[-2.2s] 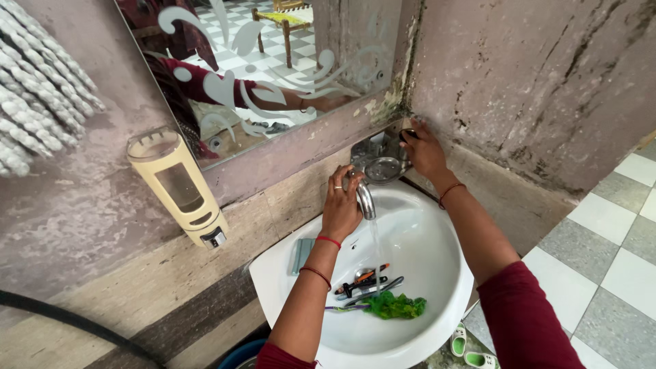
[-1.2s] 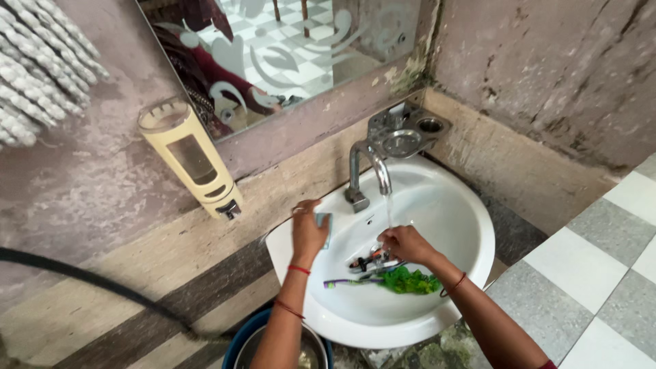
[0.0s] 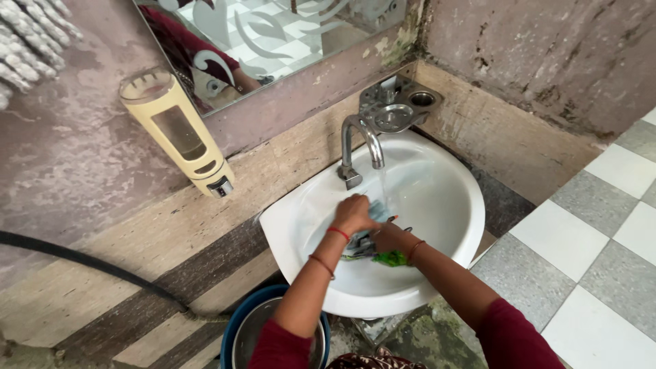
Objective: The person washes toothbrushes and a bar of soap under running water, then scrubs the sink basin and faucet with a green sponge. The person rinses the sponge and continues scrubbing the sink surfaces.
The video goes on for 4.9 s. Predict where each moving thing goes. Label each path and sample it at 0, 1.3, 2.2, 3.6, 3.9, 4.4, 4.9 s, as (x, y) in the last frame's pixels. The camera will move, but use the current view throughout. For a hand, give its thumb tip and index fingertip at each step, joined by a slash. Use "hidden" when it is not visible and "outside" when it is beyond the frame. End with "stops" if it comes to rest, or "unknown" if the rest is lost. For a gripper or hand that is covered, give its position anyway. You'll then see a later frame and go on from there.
bunch of toothbrushes: (363, 244) (378, 209) (388, 233) (401, 226) (405, 225) (397, 219) (394, 231)
blue soap bar: (375, 213) (315, 206) stops
left hand: (379, 226)/(366, 208) (373, 206)/(368, 208) (389, 199)/(388, 198) (401, 188)/(397, 179) (400, 185)/(402, 179) (399, 186)/(388, 189) (392, 189)/(397, 185)
right hand: (376, 244)/(377, 240) (378, 213)/(382, 216) (390, 215)/(390, 210) (398, 203)/(401, 188) (400, 200)/(402, 186) (395, 214)/(386, 203) (390, 214)/(392, 191)

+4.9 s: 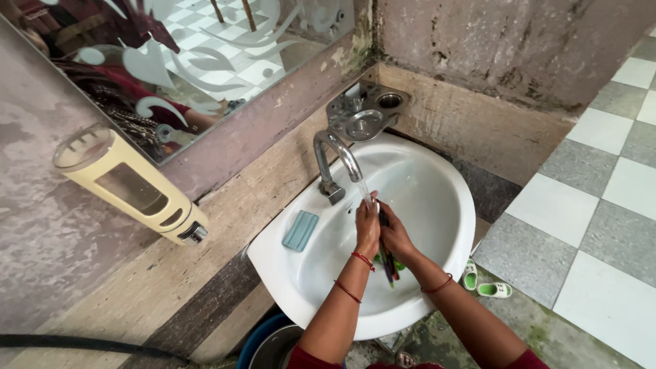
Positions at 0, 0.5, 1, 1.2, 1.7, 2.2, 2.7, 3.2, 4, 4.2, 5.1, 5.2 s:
bunch of toothbrushes: (383, 244) (372, 238) (362, 209) (365, 203) (363, 206) (382, 192) (407, 68) (388, 77) (382, 81) stops
blue soap bar: (300, 231) (300, 231) (300, 231) (300, 231) (300, 231) (300, 231) (300, 231) (300, 231) (310, 223) (307, 222) (358, 232) (350, 228)
left hand: (374, 201)/(378, 195) (383, 203)/(352, 182) (381, 237)/(377, 231) (387, 217)/(375, 200) (391, 219)/(381, 203) (394, 225)/(386, 215) (382, 232)/(370, 216) (371, 246)/(358, 229) (325, 229)/(311, 219) (318, 232)/(294, 220) (367, 241)/(351, 225) (358, 238)/(343, 224)
right hand: (377, 227)/(375, 203) (370, 214)/(369, 212) (351, 207)/(353, 202) (355, 215)/(355, 204) (353, 219)/(364, 211) (374, 208)/(379, 203) (395, 75)/(396, 67) (378, 85)/(394, 82) (383, 157)/(387, 154) (380, 256)/(380, 239) (397, 258)/(386, 255) (392, 251)/(380, 245)

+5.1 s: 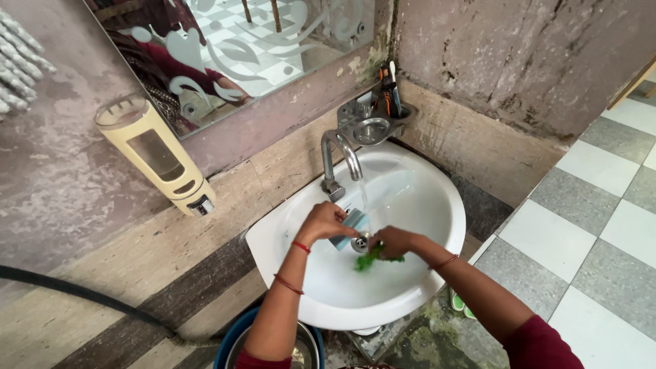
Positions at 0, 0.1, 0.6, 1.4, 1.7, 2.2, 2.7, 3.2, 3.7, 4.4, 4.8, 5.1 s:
blue soap bar: (350, 228) (342, 223) (308, 236) (305, 219) (303, 219) (318, 206) (336, 207) (355, 206) (378, 202) (377, 154) (377, 130) (370, 128)
green scrubbing sponge: (373, 256) (381, 252) (375, 253) (368, 265) (307, 210) (321, 196) (348, 207) (368, 210) (390, 224) (398, 230) (402, 230) (396, 227)
left hand: (356, 235)/(343, 219) (348, 230)/(336, 217) (316, 242)/(298, 238) (309, 224)/(299, 215) (304, 221)/(300, 210) (318, 210)/(320, 206) (334, 207)/(337, 203) (355, 204)/(357, 200) (383, 199)/(384, 196) (382, 123)/(381, 113) (385, 115)/(379, 108) (363, 117)/(356, 109)
right hand: (383, 257)/(373, 254) (379, 249)/(369, 243) (334, 197)/(329, 198) (367, 265)/(358, 257) (313, 210)/(305, 201) (331, 214)/(323, 196) (354, 223)/(347, 207) (370, 225)/(366, 209) (390, 224)/(386, 208) (402, 228)/(396, 220) (405, 229)/(402, 219) (400, 224)/(395, 214)

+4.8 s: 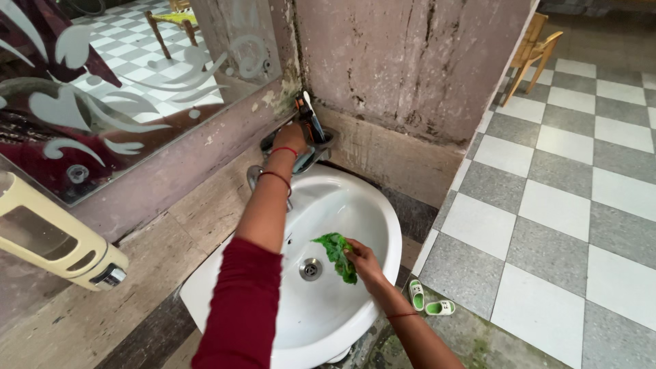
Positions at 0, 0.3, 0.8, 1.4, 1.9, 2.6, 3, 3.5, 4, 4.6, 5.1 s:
green scrubbing sponge: (338, 255) (333, 254) (300, 198) (278, 203) (345, 177) (370, 260) (344, 253) (332, 277) (323, 231) (320, 208) (297, 221)
left hand: (307, 142)/(300, 136) (278, 152)/(270, 145) (285, 251)/(279, 247) (304, 236)/(301, 232) (302, 226)/(307, 226) (288, 245)/(291, 245) (252, 272)/(253, 269) (253, 279)/(252, 271) stops
right hand: (346, 250)/(343, 240) (340, 246)/(335, 238) (309, 215)/(295, 201) (301, 208)/(287, 196) (342, 200)/(343, 182) (363, 281)/(371, 268) (341, 267)/(345, 254) (336, 290)/(326, 276) (321, 230)/(326, 224) (308, 220)/(316, 215) (295, 221)/(295, 202)

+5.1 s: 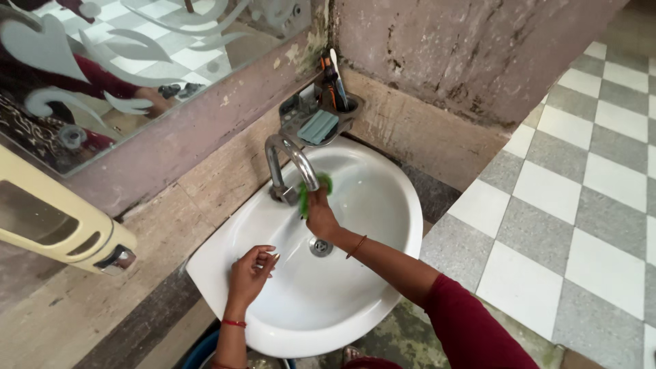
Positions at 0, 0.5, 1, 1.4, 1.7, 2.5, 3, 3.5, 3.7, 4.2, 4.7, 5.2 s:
green scrubbing sponge: (314, 194) (322, 159) (293, 171) (297, 184) (355, 196) (376, 224) (387, 247) (309, 298) (358, 226) (270, 296) (322, 205) (269, 221)
left hand: (276, 255)/(275, 247) (276, 253)/(275, 247) (280, 256)/(277, 249) (278, 256)/(276, 250) (277, 255)/(275, 249) (276, 257)/(274, 251) (275, 257)/(274, 253) (254, 256)/(254, 246) (242, 264)/(241, 254) (234, 267)/(230, 257) (238, 267)/(235, 259) (225, 270)/(218, 263)
right hand: (312, 194)/(312, 173) (310, 187)/(311, 163) (304, 190)/(300, 173) (314, 179)/(314, 158) (348, 219)/(347, 193) (369, 247)/(363, 227) (388, 266)/(376, 251) (324, 328)/(319, 305) (343, 258)/(347, 227) (277, 308)/(268, 291) (304, 224)/(310, 210) (266, 236)/(262, 216)

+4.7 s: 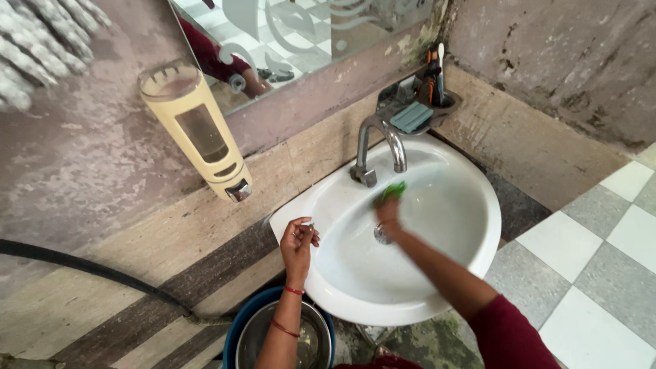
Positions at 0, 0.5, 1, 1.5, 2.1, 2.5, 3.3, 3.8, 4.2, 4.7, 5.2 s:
green scrubbing sponge: (391, 194) (341, 196) (335, 188) (298, 232) (284, 232) (408, 289) (282, 234) (375, 310) (460, 295) (422, 304) (383, 319)
left hand: (312, 227)/(310, 219) (301, 226)/(296, 219) (268, 244)/(264, 239) (272, 253)/(267, 249) (266, 278)/(262, 273) (314, 283)/(302, 266) (261, 303)/(252, 283) (294, 285)/(290, 266) (366, 264)/(358, 247) (377, 276)/(371, 257) (405, 289)/(406, 267)
right hand: (370, 208)/(378, 196) (336, 209)/(336, 191) (319, 204)/(329, 187) (312, 248)/(300, 238) (285, 262)/(278, 242) (423, 310)/(412, 311) (285, 282)/(275, 253) (378, 305)/(361, 289) (461, 305)/(453, 295) (381, 296)/(428, 297) (433, 305)/(411, 276)

